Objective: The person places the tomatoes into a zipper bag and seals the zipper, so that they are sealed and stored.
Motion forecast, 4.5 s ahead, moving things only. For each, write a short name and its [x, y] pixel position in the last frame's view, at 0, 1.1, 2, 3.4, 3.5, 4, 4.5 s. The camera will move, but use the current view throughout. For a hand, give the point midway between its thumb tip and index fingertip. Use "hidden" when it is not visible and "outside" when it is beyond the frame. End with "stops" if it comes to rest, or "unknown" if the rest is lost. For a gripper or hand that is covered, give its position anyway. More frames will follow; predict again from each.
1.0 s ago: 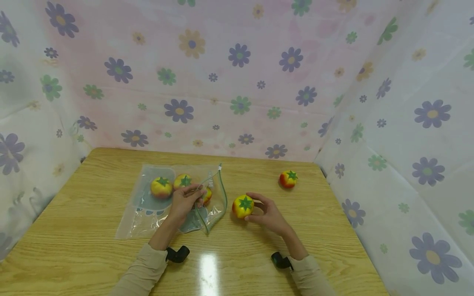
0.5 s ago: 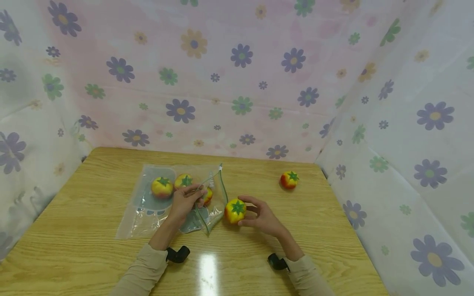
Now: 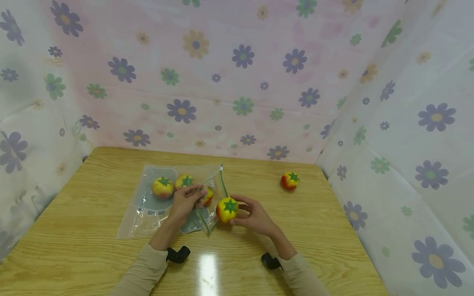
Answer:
yellow-red toy tomato: [227, 210] [217, 204] [213, 200] [211, 201] stops
yellow-red toy tomato: [206, 196] [206, 196] [197, 188] [192, 185] stops
right hand: [234, 210] [223, 204] [217, 200] [215, 202] [214, 202] stops

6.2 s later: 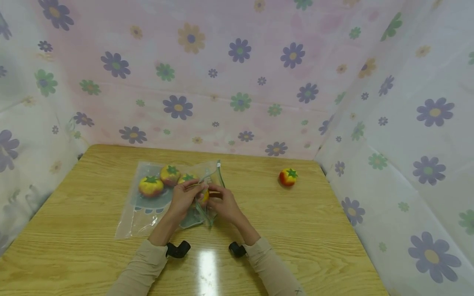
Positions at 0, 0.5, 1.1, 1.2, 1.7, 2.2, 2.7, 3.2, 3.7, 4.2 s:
right hand: [208, 194] [209, 194] [225, 191] [229, 189] [248, 184] [269, 180] [290, 177] [299, 179] [298, 177] [296, 175]

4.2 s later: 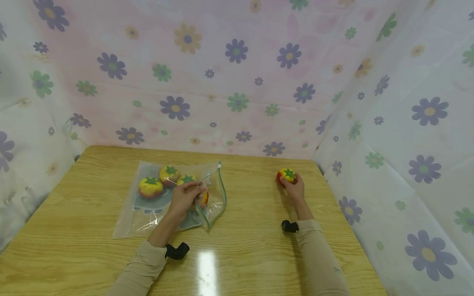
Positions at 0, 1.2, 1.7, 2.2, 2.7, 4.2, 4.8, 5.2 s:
yellow-red toy tomato: [287, 178] [283, 176] [279, 176] [269, 182] [255, 188] [219, 207] [216, 206] [216, 205]
right hand: [294, 175] [291, 175] [286, 176] [276, 181] [261, 187] [224, 207] [222, 206] [221, 204]

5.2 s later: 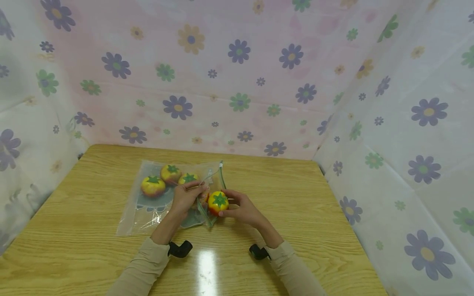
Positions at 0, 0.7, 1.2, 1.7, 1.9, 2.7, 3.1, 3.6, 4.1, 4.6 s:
yellow-red toy tomato: [204, 196] hidden hidden hidden hidden hidden hidden [181, 189] stops
yellow-red toy tomato: [218, 203] [217, 203] [215, 200] [213, 199] [211, 200] [209, 200] [207, 199] stops
right hand: [223, 202] [223, 202] [221, 199] [216, 199] [213, 199] [212, 199] stops

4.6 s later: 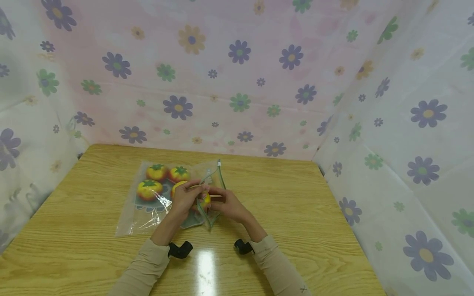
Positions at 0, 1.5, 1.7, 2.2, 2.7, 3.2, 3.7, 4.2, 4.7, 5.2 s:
clear zipper bag: [172, 197] [178, 196] [179, 197] [183, 201] [196, 196] [206, 191] [206, 182] [200, 175] stops
yellow-red toy tomato: [204, 200] [205, 212] [202, 215] [197, 218] [204, 211] [209, 203] hidden hidden hidden hidden
yellow-red toy tomato: [150, 190] [158, 187] [159, 187] [164, 183] [186, 181] hidden hidden hidden hidden hidden
yellow-red toy tomato: [156, 173] [171, 172] [173, 173] [182, 171] [202, 173] hidden hidden hidden hidden hidden
yellow-red toy tomato: [179, 174] [190, 179] [192, 181] [193, 185] [205, 186] hidden hidden hidden hidden hidden
left hand: [208, 183] [216, 200] [215, 203] [205, 200] [193, 193] [200, 227] [195, 204] [160, 168] [156, 157] [154, 155]
right hand: [209, 197] [235, 176] [234, 185] [233, 193] [240, 179] [246, 170] [247, 162] [252, 157] stops

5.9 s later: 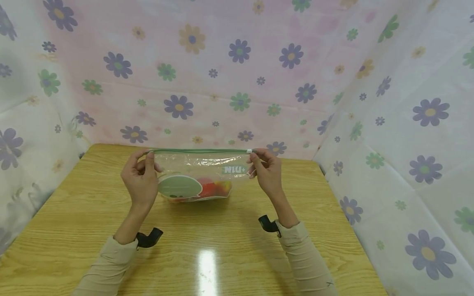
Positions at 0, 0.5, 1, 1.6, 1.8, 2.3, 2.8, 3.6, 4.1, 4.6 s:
left hand: [156, 152] [156, 151] [154, 152] [155, 148] [158, 146] [161, 141] [165, 133] [224, 149] [238, 148] [245, 151]

